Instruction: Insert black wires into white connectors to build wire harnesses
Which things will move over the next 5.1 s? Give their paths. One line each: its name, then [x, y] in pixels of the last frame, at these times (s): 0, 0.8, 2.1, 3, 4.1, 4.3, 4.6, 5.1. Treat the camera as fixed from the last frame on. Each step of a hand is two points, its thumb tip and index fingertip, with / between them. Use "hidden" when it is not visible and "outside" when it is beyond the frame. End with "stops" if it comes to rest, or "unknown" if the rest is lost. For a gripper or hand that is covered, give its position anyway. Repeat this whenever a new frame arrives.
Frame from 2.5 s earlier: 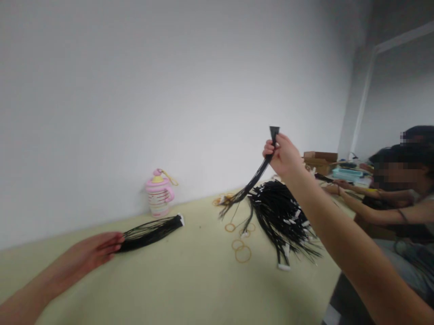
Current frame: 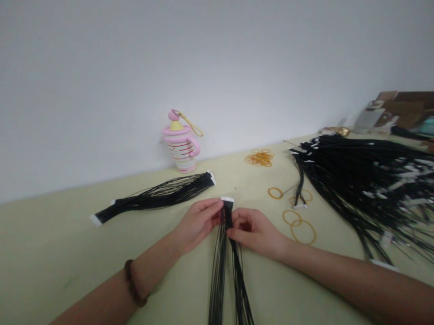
left hand: [226, 206]/[232, 205] [226, 215]/[230, 203] [231, 229]/[231, 208] [239, 232]/[242, 215] [240, 220]/[240, 223] [236, 213]/[238, 217] [234, 209]/[233, 218] [232, 206]/[235, 220]
right hand: [226, 236]/[233, 232] [230, 220]/[237, 229] [231, 226]/[241, 225] [239, 215]/[229, 210] [231, 181]/[236, 190] [226, 176]/[226, 172] [228, 205]/[229, 205] [233, 189]/[231, 194]

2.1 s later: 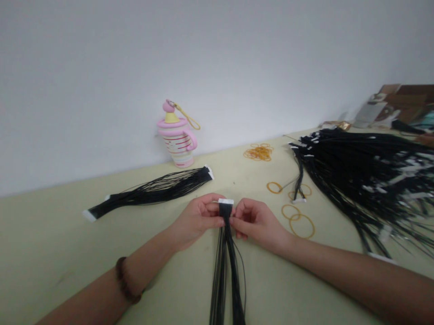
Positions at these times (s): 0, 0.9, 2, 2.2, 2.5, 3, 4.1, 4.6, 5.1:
black wire harness with white connectors: [227, 248] [226, 250] [230, 240] [227, 237] [226, 236] [225, 236] [234, 243] [234, 236] [237, 240]
left hand: [228, 224]/[228, 203] [236, 227]/[239, 210] [237, 214]/[237, 218] [233, 207]/[235, 212] [231, 203]/[231, 212] [229, 201]/[233, 215] [232, 221]/[230, 205] [234, 224]/[245, 212] [230, 211]/[229, 221]
right hand: [228, 221]/[238, 220] [236, 210]/[226, 205] [229, 175]/[234, 185] [223, 170]/[223, 166] [225, 200]/[227, 200] [230, 183]/[229, 189] [226, 216]/[225, 214] [235, 203]/[233, 198] [230, 226]/[234, 222]

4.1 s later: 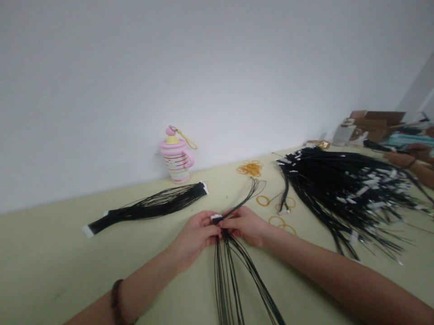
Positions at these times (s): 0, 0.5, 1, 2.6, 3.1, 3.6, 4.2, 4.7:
black wire harness with white connectors: [226, 251] [225, 243] [228, 248] [198, 252] [202, 251] [207, 250] [216, 253] [220, 260]
left hand: [224, 231]/[222, 217] [225, 232]/[235, 221] [221, 220]/[221, 230] unknown
right hand: [219, 226]/[218, 224] [227, 215]/[225, 210] [222, 235]/[226, 232] outside unknown

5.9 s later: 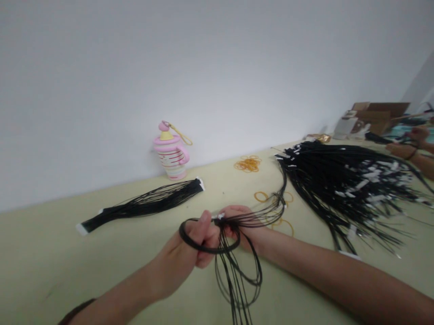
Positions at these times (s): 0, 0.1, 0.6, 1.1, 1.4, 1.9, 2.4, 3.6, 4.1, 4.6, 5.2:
black wire harness with white connectors: [225, 247] [222, 247] [216, 250] [215, 250] [216, 246] [216, 248] [215, 250] [214, 255] [224, 263] [227, 257] outside
left hand: [207, 217]/[201, 262] [211, 217]/[204, 248] [207, 206]/[206, 214] [215, 214]/[214, 224] [211, 216]/[214, 221] [213, 218]/[219, 230] [216, 222]/[214, 235] [213, 229]/[216, 233] [233, 239]/[231, 248] [232, 232]/[231, 245] [231, 321]/outside
right hand: [221, 214]/[222, 220] [219, 216]/[222, 221] [216, 222]/[215, 224] [218, 219]/[214, 218] [221, 214]/[220, 210] [220, 219]/[226, 217] [217, 220]/[222, 222] [214, 246]/[218, 228] [212, 223]/[220, 241] [218, 223]/[223, 233] [191, 301]/[211, 306]

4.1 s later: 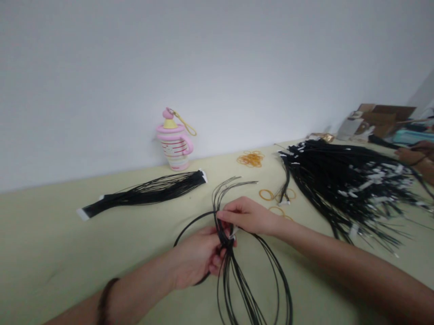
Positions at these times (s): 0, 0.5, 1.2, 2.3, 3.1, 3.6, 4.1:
black wire harness with white connectors: [229, 255] [231, 249] outside [207, 314] [207, 323] outside outside
left hand: [237, 232]/[235, 239] [237, 225]/[234, 237] [238, 309]/[234, 316] [213, 273]/[212, 287] [213, 273]/[205, 295] [213, 273]/[200, 298] [215, 270]/[213, 295]
right hand: [218, 215]/[225, 233] [223, 215]/[227, 225] [199, 290]/[217, 295] unknown

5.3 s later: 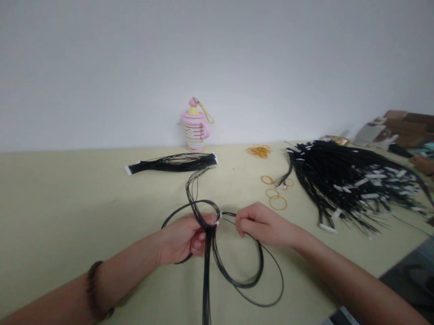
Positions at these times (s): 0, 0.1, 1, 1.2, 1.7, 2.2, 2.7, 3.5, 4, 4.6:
left hand: [218, 218]/[212, 229] [219, 218]/[212, 230] [221, 218]/[215, 231] [223, 220]/[215, 233] [222, 220]/[213, 233] [224, 227]/[216, 235] [224, 226]/[216, 235] [222, 224]/[217, 234] [225, 225]/[217, 233] [222, 221]/[216, 226]
right hand: [242, 226]/[243, 239] [242, 226]/[242, 239] [243, 226]/[248, 236] [244, 228]/[250, 236] [244, 233]/[252, 240] [234, 234]/[237, 241] [235, 237]/[242, 245] [244, 233]/[249, 237] [237, 230]/[240, 237] [227, 223]/[226, 220]

